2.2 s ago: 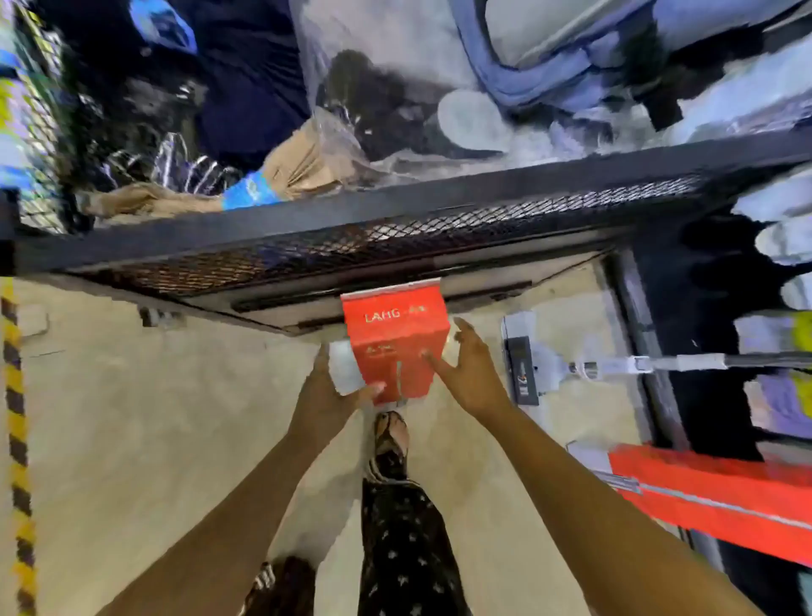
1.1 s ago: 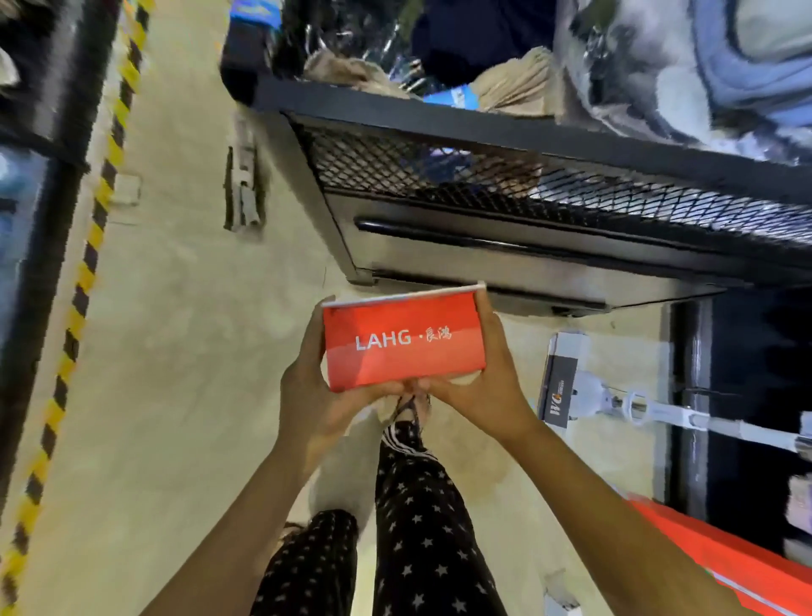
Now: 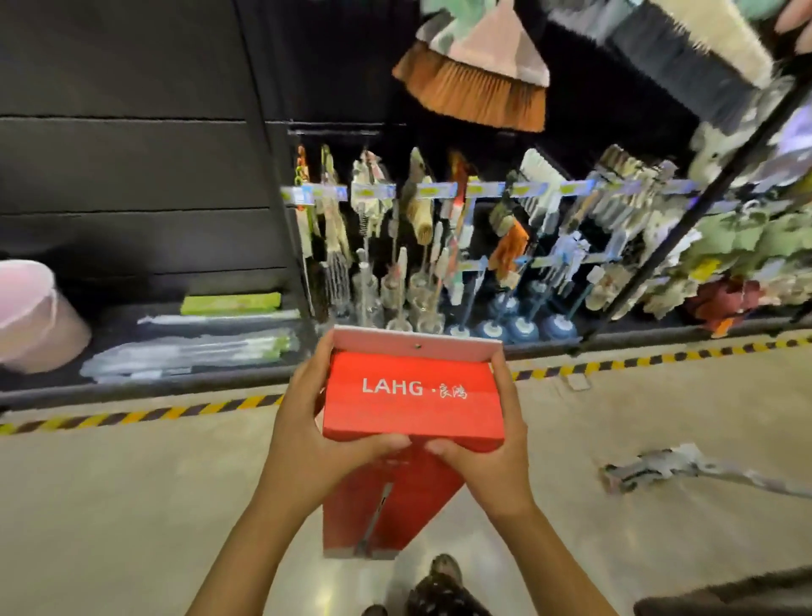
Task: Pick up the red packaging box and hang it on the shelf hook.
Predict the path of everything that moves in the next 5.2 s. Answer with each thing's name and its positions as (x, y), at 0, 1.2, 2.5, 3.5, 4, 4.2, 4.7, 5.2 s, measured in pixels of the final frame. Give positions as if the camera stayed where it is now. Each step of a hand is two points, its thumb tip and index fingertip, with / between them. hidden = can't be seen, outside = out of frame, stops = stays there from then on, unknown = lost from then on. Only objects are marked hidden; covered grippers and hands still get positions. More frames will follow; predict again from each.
red mop packaging box: (396, 451) (214, 222) outside outside outside outside outside outside
left hand: (411, 461)/(333, 326) (137, 86)/(4, 16) outside unknown
right hand: (423, 449)/(490, 346) (164, 46)/outside outside outside unknown

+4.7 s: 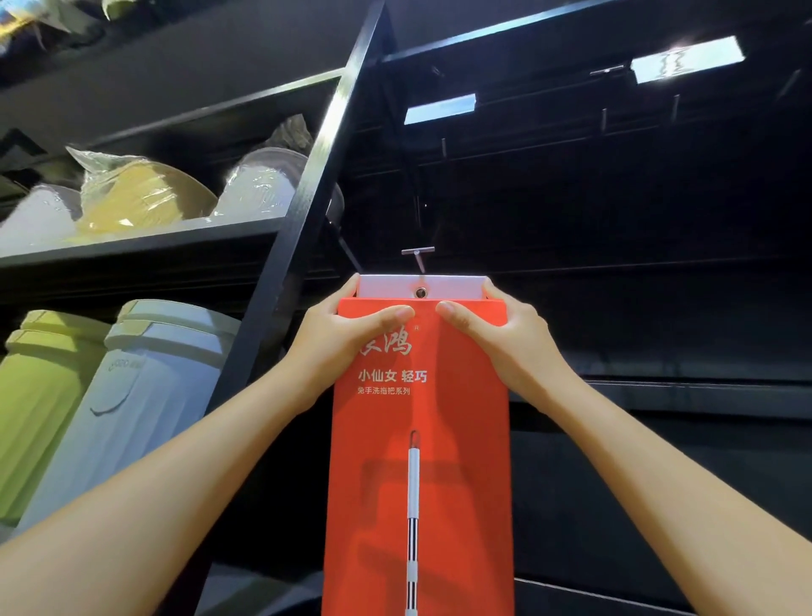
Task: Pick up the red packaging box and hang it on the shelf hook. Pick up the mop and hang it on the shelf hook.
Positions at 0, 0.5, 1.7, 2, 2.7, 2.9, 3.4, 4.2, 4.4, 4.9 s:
red mop packaging box: (419, 508) (404, 503) (451, 527) (448, 535) outside outside outside hidden hidden hidden
left hand: (415, 312)/(404, 293) (411, 312)/(408, 302) (448, 400)/(404, 360) (448, 404)/(408, 375) (428, 501)/(389, 427) (478, 558)/(432, 471) outside unknown
right hand: (443, 304)/(464, 282) (439, 302)/(446, 313) (470, 394)/(498, 371) (471, 399)/(502, 377) (501, 512)/(551, 468) outside/(675, 546) unknown

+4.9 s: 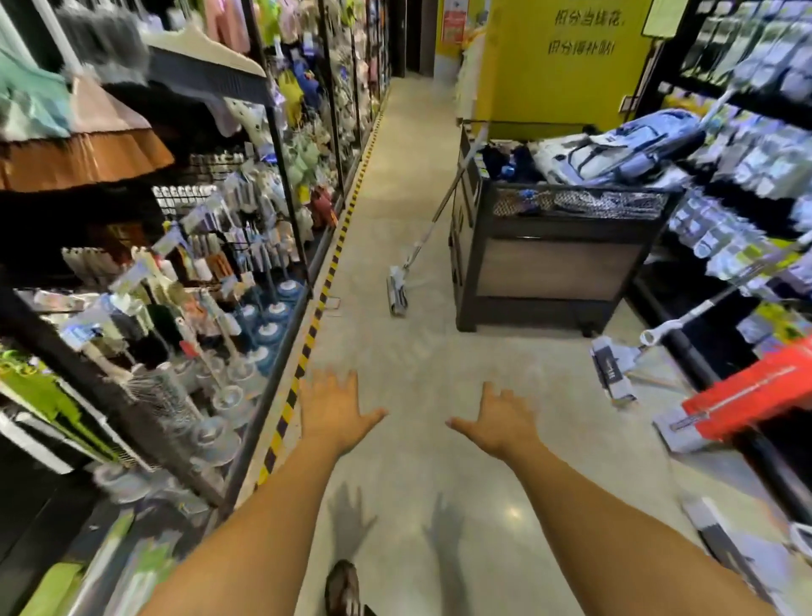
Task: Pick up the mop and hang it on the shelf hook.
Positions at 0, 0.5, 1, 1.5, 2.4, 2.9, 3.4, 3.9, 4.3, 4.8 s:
white mop with steel pole: (441, 210) (441, 210) (441, 210) (441, 210) (441, 210) (455, 210) (454, 212) (427, 206) (426, 198) (428, 214)
left hand: (389, 406)/(351, 364) (378, 318)/(352, 321) (388, 297)/(369, 289) (420, 230)/(402, 227) (402, 179)/(394, 184) (463, 149)/(461, 152) (467, 151)/(467, 155) (432, 142)/(434, 147) (428, 136)/(424, 134) (424, 135)/(427, 144)
right hand: (446, 415)/(490, 382) (411, 346)/(441, 343) (415, 295)/(437, 296) (442, 228)/(460, 233) (418, 166)/(430, 174) (477, 134)/(485, 142) (474, 134)/(475, 135) (437, 127)/(437, 129) (430, 109)/(428, 112) (432, 116)/(427, 109)

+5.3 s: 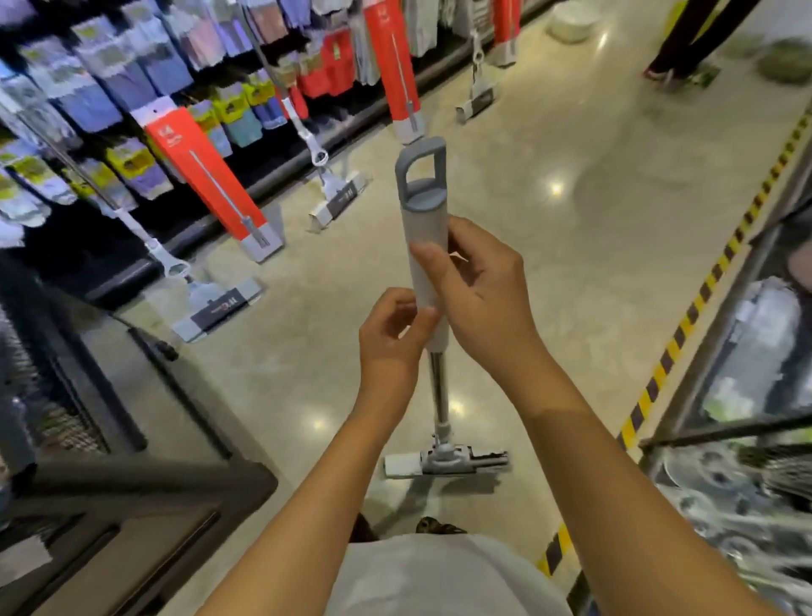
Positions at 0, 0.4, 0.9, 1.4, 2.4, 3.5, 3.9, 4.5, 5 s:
white mop with steel pole: (438, 368) (502, 269) (538, 193) (651, 157) outside outside outside hidden hidden
left hand: (439, 303)/(434, 308) (516, 177)/(509, 186) (600, 86)/(587, 101) (760, 51)/(740, 74) outside unknown
right hand: (413, 237)/(409, 240) (506, 116)/(504, 108) (628, 21)/(625, 16) (804, 7)/outside outside unknown

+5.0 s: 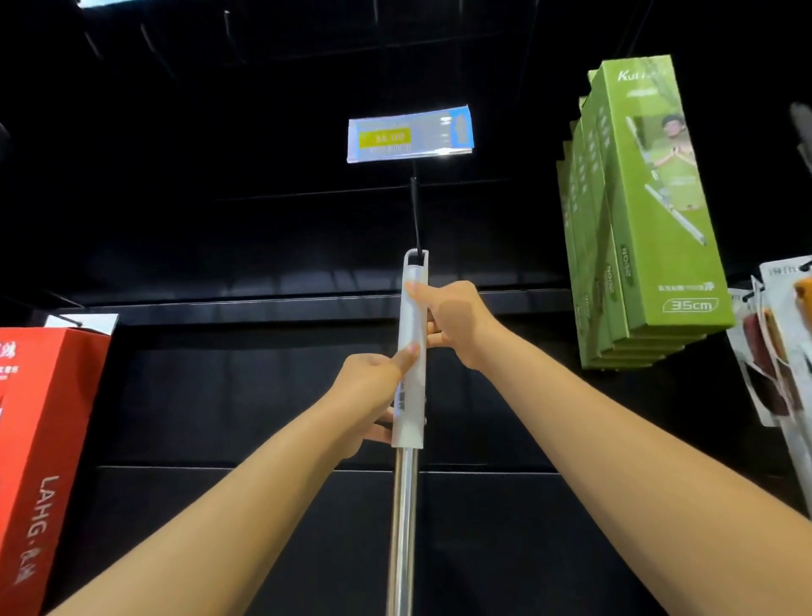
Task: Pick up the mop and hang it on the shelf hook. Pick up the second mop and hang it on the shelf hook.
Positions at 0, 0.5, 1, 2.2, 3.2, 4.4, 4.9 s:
white mop with steel pole: (403, 540) (432, 527) (435, 536) outside hidden hidden hidden
left hand: (418, 345)/(413, 372) (433, 374)/(433, 395) (433, 383)/(434, 400) (467, 534)/(426, 475) unknown
right hand: (407, 284)/(409, 301) (422, 329)/(428, 342) (423, 339)/(433, 352) outside/(765, 577) unknown

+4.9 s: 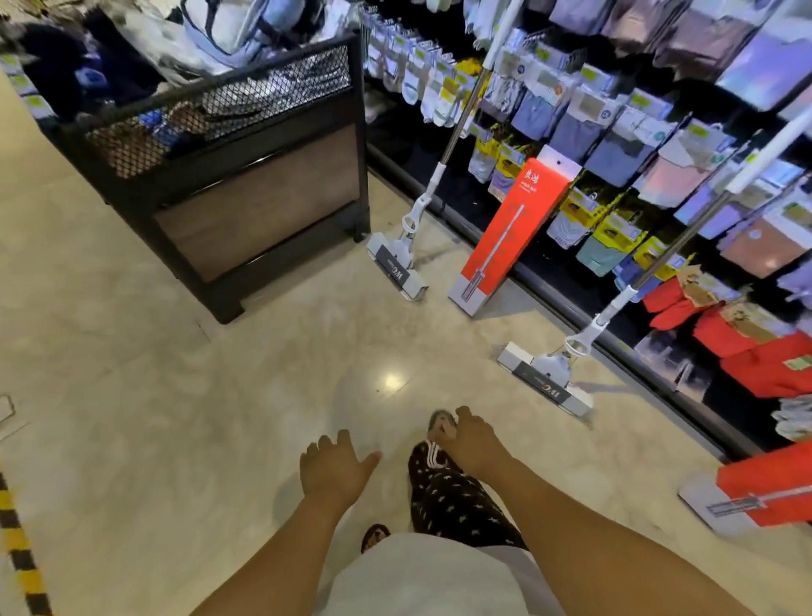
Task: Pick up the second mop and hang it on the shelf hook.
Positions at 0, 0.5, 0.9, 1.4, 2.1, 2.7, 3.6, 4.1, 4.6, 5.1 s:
white mop with steel pole and labeled head: (457, 133) (457, 133) (457, 133) (457, 133) (465, 137) (453, 140) (433, 139) (456, 162) (484, 312) (492, 454)
left hand: (380, 447)/(345, 432) (420, 240)/(389, 236) (438, 170)/(412, 169) (425, 88)/(412, 82) (500, 44)/(492, 52) (484, 43)/(482, 50) (444, 41)/(445, 46) (497, 32)/(490, 34) (521, 193)/(502, 186) (584, 353)/(568, 331)
right hand: (429, 429)/(456, 411) (465, 249)/(485, 251) (457, 182)/(475, 192) (462, 90)/(477, 105) (511, 10)/(523, 19) (491, 6)/(495, 15) outside outside (552, 101)/(565, 88) (680, 277)/(671, 277)

